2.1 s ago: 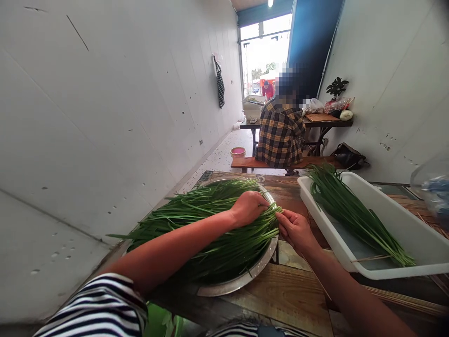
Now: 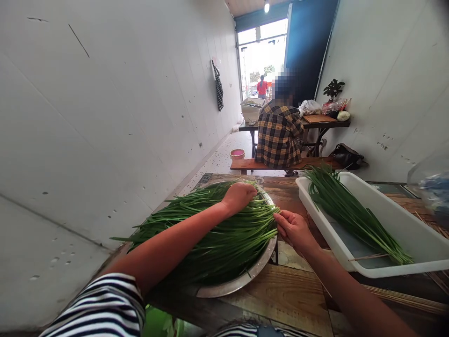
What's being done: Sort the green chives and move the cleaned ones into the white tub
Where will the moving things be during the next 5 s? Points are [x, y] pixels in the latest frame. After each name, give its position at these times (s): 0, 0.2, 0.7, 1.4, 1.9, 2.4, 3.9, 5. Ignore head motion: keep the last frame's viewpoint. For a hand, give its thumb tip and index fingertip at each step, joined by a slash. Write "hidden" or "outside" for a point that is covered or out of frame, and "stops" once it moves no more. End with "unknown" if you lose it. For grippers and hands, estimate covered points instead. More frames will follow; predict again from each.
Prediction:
left hand: [255, 193]/[257, 197] [254, 196]/[257, 196] [259, 195]/[259, 199] [260, 194]/[258, 200] [261, 194]/[258, 201] [260, 194]/[258, 200] [259, 194]/[259, 199] [260, 198]/[264, 202]

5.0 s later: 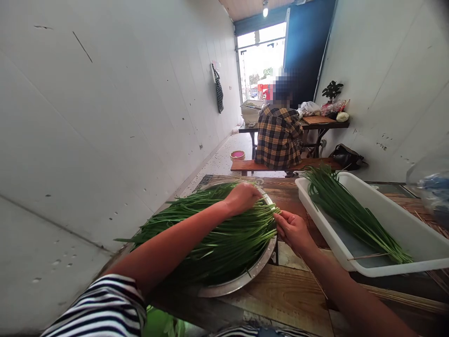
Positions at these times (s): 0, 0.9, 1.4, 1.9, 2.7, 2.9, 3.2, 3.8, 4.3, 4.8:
left hand: [260, 199]/[264, 203] [257, 198]/[256, 196] [258, 200]/[257, 198] [254, 190]/[253, 191] [252, 197]/[259, 195] [257, 198]/[259, 198] [259, 200]/[261, 199] [257, 204]/[260, 199] [257, 197]/[258, 195] [256, 197]/[257, 194]

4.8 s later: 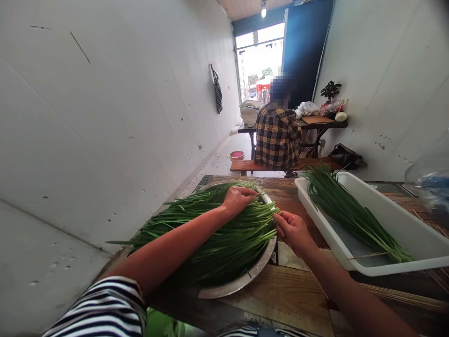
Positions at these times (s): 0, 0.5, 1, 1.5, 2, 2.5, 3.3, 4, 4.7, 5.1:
left hand: [256, 197]/[257, 195] [256, 198]/[257, 195] [256, 199]/[258, 196] [256, 198]/[257, 195] [257, 199]/[259, 197] [244, 193]/[248, 193] [255, 196]/[257, 197] stops

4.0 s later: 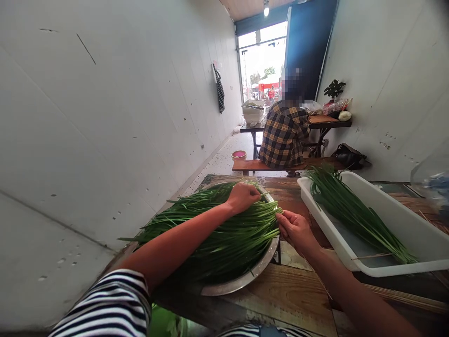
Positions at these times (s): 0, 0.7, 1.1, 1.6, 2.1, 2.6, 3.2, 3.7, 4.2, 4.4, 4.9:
left hand: [260, 197]/[261, 198] [259, 196]/[261, 197] [260, 197]/[262, 197] [262, 202]/[267, 206] [255, 196]/[257, 194] [250, 191]/[250, 194] [257, 194]/[262, 196] [263, 203]/[269, 203] [246, 193]/[245, 192] [244, 192]/[242, 185] [255, 194]/[254, 192]

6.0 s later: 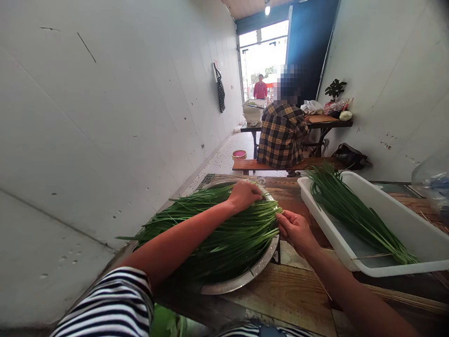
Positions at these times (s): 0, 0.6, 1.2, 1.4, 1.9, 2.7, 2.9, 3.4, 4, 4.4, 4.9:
left hand: [262, 197]/[262, 196] [261, 197]/[262, 195] [263, 202]/[268, 203] [250, 182]/[252, 184] [249, 193]/[249, 192] [262, 196]/[260, 196] [262, 196]/[261, 197] [261, 197]/[263, 198] [249, 184]/[244, 183] [244, 183]/[244, 184] [260, 193]/[260, 194]

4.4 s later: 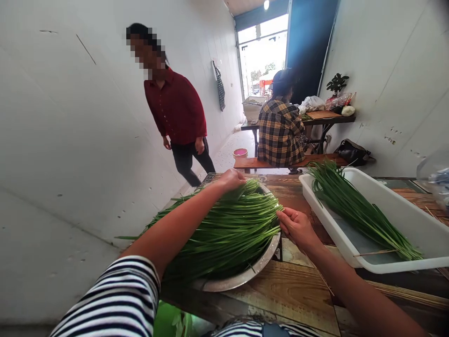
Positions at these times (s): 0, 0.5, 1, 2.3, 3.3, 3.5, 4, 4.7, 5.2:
left hand: [245, 182]/[245, 182] [260, 191]/[261, 192] [260, 192]/[260, 192] [259, 193]/[260, 192] [261, 193]/[262, 197] [260, 191]/[261, 195] [261, 192]/[261, 196] [262, 193]/[262, 194] [255, 188]/[258, 189]

